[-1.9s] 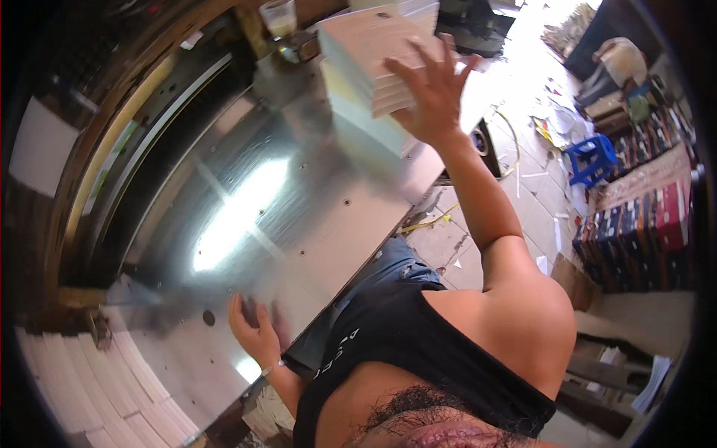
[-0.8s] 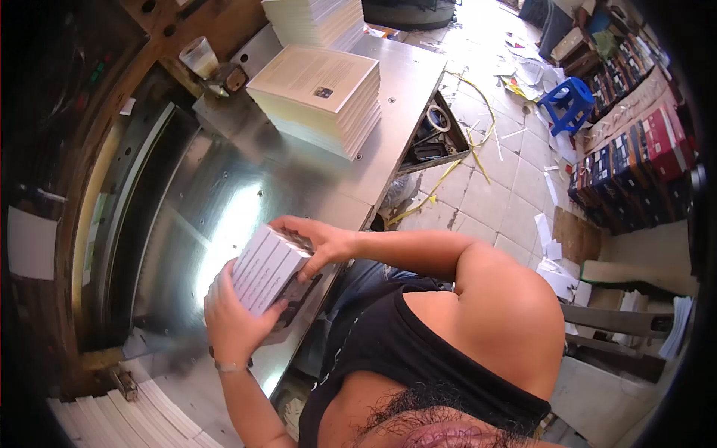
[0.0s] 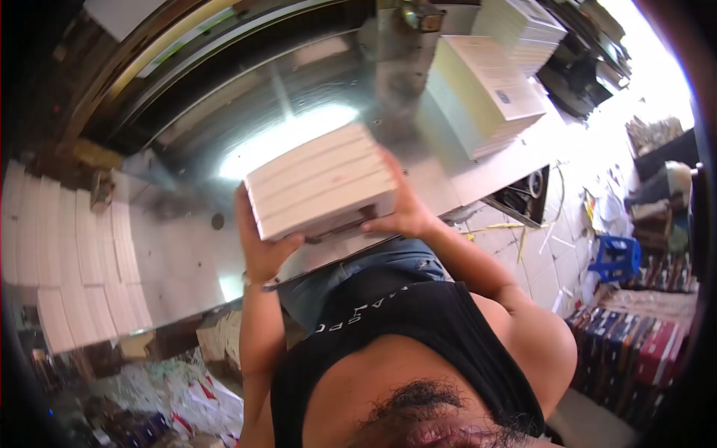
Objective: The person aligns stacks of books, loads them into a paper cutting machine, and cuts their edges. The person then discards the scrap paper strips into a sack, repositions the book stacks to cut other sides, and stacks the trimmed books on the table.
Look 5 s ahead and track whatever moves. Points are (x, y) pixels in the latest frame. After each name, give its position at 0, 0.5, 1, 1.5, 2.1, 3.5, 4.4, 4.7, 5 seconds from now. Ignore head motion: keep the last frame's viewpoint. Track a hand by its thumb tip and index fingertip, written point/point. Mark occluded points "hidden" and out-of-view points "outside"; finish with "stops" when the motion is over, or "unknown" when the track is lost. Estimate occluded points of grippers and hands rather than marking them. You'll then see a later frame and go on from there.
stack of white paperback books: (320, 185) (311, 207) (312, 213) (277, 212) (343, 196) (394, 171) (296, 141) (186, 134) (148, 127)
left hand: (301, 234)/(251, 179) (330, 243)/(299, 190) (336, 244)/(308, 194) (288, 249)/(227, 162) (298, 246)/(282, 215) (302, 175)/(288, 144) (217, 118)/(208, 125) (195, 142)/(187, 160) (168, 105)/(165, 129)
right hand: (361, 230)/(370, 151) (376, 196)/(338, 151) (380, 202)/(348, 157) (370, 226)/(362, 164) (369, 234)/(360, 169) (425, 168)/(416, 152) (370, 146)/(376, 123) (263, 102)/(263, 85) (188, 98)/(189, 88)

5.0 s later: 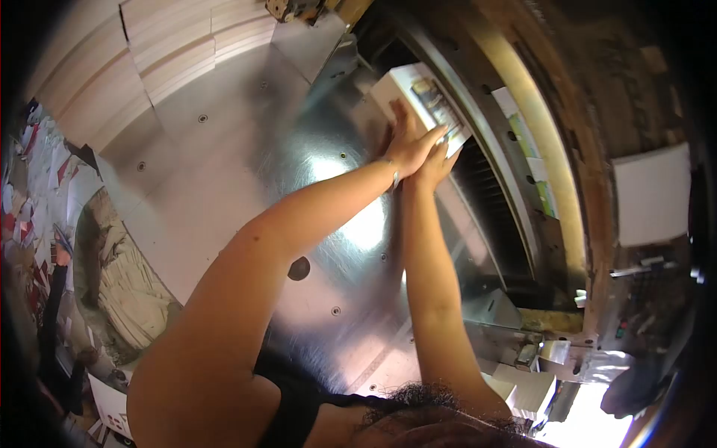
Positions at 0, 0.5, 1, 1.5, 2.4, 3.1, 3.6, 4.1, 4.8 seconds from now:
stack of white paperback books: (422, 106) (409, 88) (392, 90) (407, 84) stops
stack of white paperback books: (481, 411) (481, 411) (481, 411) (481, 411) (481, 411) (481, 411) (482, 409) (486, 425) (383, 385)
left hand: (445, 128)/(396, 102) (438, 106)/(394, 78) (410, 96)/(410, 90) (418, 159)/(417, 112) (396, 425)/(436, 402) outside/(443, 421) (387, 436)/(418, 421) (405, 436)/(431, 389) (323, 400)/(356, 357)
right hand: (443, 141)/(450, 132) (434, 127)/(443, 126) (324, 321)/(354, 263) (336, 302)/(369, 255) (447, 441)/outside outside (451, 425)/(476, 427) outside (405, 439)/(449, 408)

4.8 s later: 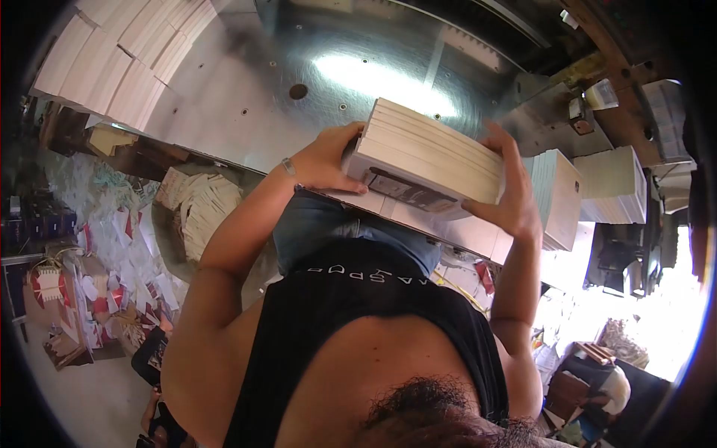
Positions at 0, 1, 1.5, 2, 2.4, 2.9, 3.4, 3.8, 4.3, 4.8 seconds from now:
stack of white paperback books: (426, 160) (412, 154) (415, 149) (414, 147) (414, 148) (445, 172) (459, 148) (420, 28) outside outside
left hand: (364, 189)/(373, 129) (355, 181)/(363, 103) (354, 185)/(363, 101) (356, 187)/(356, 111) (358, 188)/(356, 116) (437, 144)/(410, 111) (436, 71)/(406, 45) (321, 8)/(318, 15) stops
right hand: (472, 201)/(487, 126) (450, 195)/(460, 129) (417, 210)/(433, 162) (418, 206)/(440, 161) (424, 206)/(448, 157) (473, 201)/(467, 189) (471, 177)/(494, 167) (421, 35)/(455, 49) outside outside

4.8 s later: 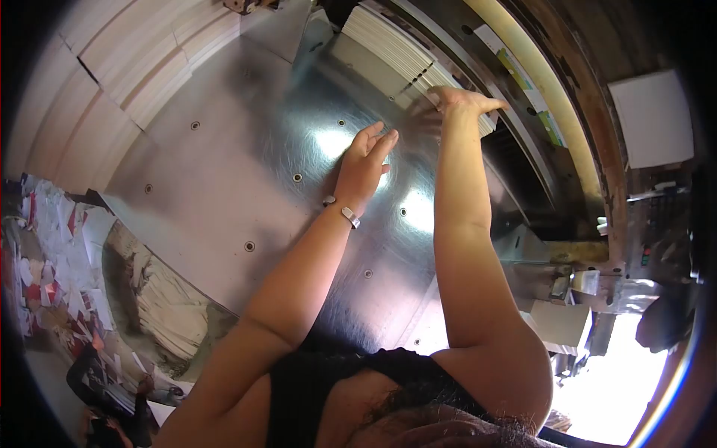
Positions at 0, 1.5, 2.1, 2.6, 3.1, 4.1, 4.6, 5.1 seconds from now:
stack of white paperback books: hidden (499, 355) (385, 354) (386, 368) (410, 336) (406, 341) (436, 357) (428, 344)
left hand: (391, 130)/(381, 126) (437, 398)/(471, 361) (329, 373)/(327, 378) (344, 407)/(334, 395) (366, 379)/(372, 319) (350, 359)/(367, 312) (400, 430)/(448, 374) (378, 391)/(398, 334)
right hand: (503, 100)/(466, 87) (488, 381)/(505, 371) (388, 424)/(410, 384) (438, 404)/(481, 336) (422, 374)/(451, 330) (436, 389)/(456, 355) (420, 380)/(446, 341) (415, 379)/(426, 360)

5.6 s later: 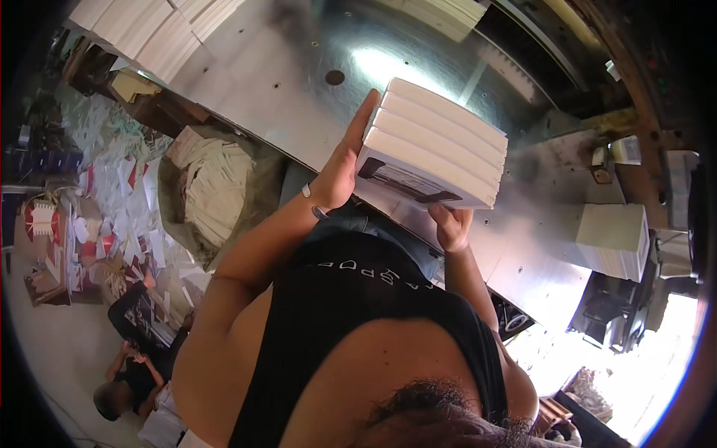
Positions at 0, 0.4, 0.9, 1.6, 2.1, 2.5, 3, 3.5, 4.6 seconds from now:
stack of white paperback books: (432, 148) (432, 147) (431, 152) (481, 201) (482, 205) (484, 203) (506, 112) (511, 45) (515, 40)
left hand: (350, 144)/(371, 101) (353, 160)/(372, 104) (370, 180)/(371, 117) (479, 165)/(460, 171) (473, 175)/(461, 177) (488, 167)/(486, 166) (450, 36)/(449, 41) (445, 25)/(449, 39) (460, 17)/(438, 11)
right hand: (433, 203)/(436, 182) (434, 205)/(430, 189) (442, 209)/(462, 172) (505, 232)/(496, 216) (510, 246)/(496, 234) (493, 245)/(499, 229) (507, 136)/(524, 145) (505, 37)/(526, 69) (488, 26)/(524, 50)

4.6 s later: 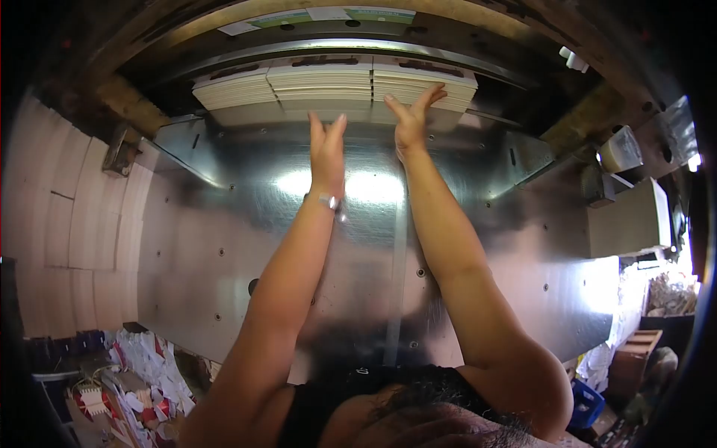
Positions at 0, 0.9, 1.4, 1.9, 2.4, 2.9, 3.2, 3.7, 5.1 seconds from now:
left hand: (339, 117)/(317, 113) (350, 72)/(307, 78) unknown
right hand: (382, 93)/(441, 84) (384, 92)/(439, 87) (384, 93)/(439, 87) (383, 94)/(438, 87) (393, 91)/(441, 88) (388, 93)/(438, 89) (386, 89)/(436, 87) (382, 94)/(438, 86) (408, 82)/(447, 96)

